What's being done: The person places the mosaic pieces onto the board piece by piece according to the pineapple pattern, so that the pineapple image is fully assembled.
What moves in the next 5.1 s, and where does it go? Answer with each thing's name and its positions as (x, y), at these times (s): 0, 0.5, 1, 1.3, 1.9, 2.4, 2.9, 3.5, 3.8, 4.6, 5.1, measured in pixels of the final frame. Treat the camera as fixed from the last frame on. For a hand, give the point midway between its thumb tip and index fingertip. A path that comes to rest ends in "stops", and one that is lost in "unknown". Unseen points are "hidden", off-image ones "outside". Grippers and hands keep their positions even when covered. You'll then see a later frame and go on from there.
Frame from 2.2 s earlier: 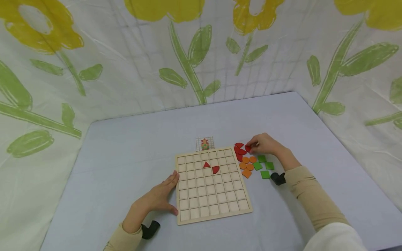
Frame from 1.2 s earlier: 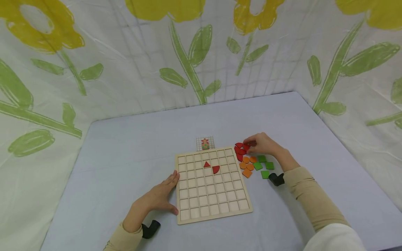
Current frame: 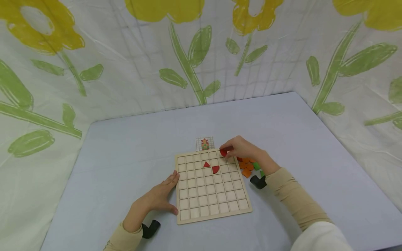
red quarter-circle tile: (224, 153) (212, 161) (206, 165) (203, 168) (199, 173) stops
right hand: (220, 154) (208, 163) (202, 167) (198, 170) (194, 176) (194, 175) (194, 175) (195, 174) (201, 169) (238, 157) (243, 172)

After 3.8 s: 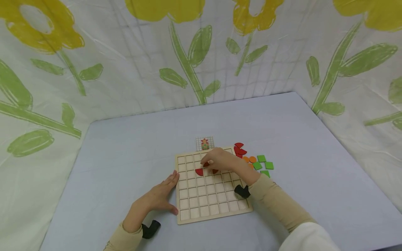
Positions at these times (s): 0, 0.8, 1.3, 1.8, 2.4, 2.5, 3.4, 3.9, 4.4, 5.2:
orange square tile: (246, 173) (246, 173) (246, 173) (247, 174) (248, 174) (248, 174) (244, 170) (230, 170) (215, 170) (208, 171)
right hand: (201, 169) (239, 156) (243, 172) (243, 176) (244, 177) (244, 177) (240, 171) (225, 171) (211, 171) (203, 173)

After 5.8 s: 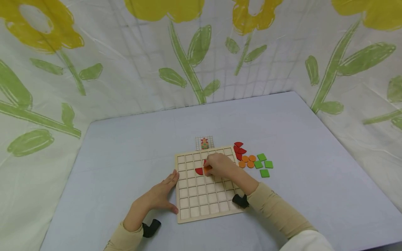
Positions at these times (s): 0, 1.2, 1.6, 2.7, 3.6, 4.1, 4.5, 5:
right hand: (202, 173) (204, 170) (204, 163) (203, 164) (228, 156) (246, 151) (242, 146) (234, 145)

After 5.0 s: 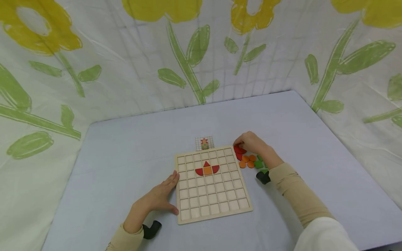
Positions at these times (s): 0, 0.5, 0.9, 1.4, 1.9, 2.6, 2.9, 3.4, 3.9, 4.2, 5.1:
red quarter-circle tile: (239, 145) (243, 146) (245, 147) (246, 148) (236, 157) (223, 171) (219, 175) (217, 177) stops
right hand: (234, 145) (238, 146) (241, 147) (242, 147) (232, 158) (218, 174) (214, 177) stops

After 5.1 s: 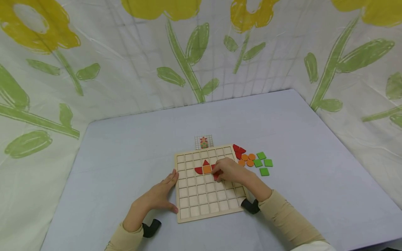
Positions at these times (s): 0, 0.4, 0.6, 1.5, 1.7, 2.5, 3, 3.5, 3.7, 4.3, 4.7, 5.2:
red quarter-circle tile: (242, 150) (242, 150) (242, 150) (242, 150) (242, 150) (243, 149) (247, 150) (245, 149) (245, 148) (244, 147) (236, 152) (221, 165)
right hand: (211, 179) (216, 174) (224, 168) (244, 151) (242, 149) (242, 151) (246, 147) (242, 150) (242, 149) (240, 148) (232, 154) (217, 167)

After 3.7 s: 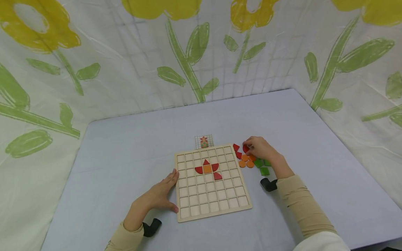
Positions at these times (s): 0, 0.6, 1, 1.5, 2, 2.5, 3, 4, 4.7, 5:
red quarter-circle tile: (246, 148) (244, 147) (236, 152) (221, 164) (209, 174) (202, 178) stops
right hand: (242, 149) (240, 147) (232, 153) (217, 167) (205, 176) (197, 180) (194, 180) (197, 183) stops

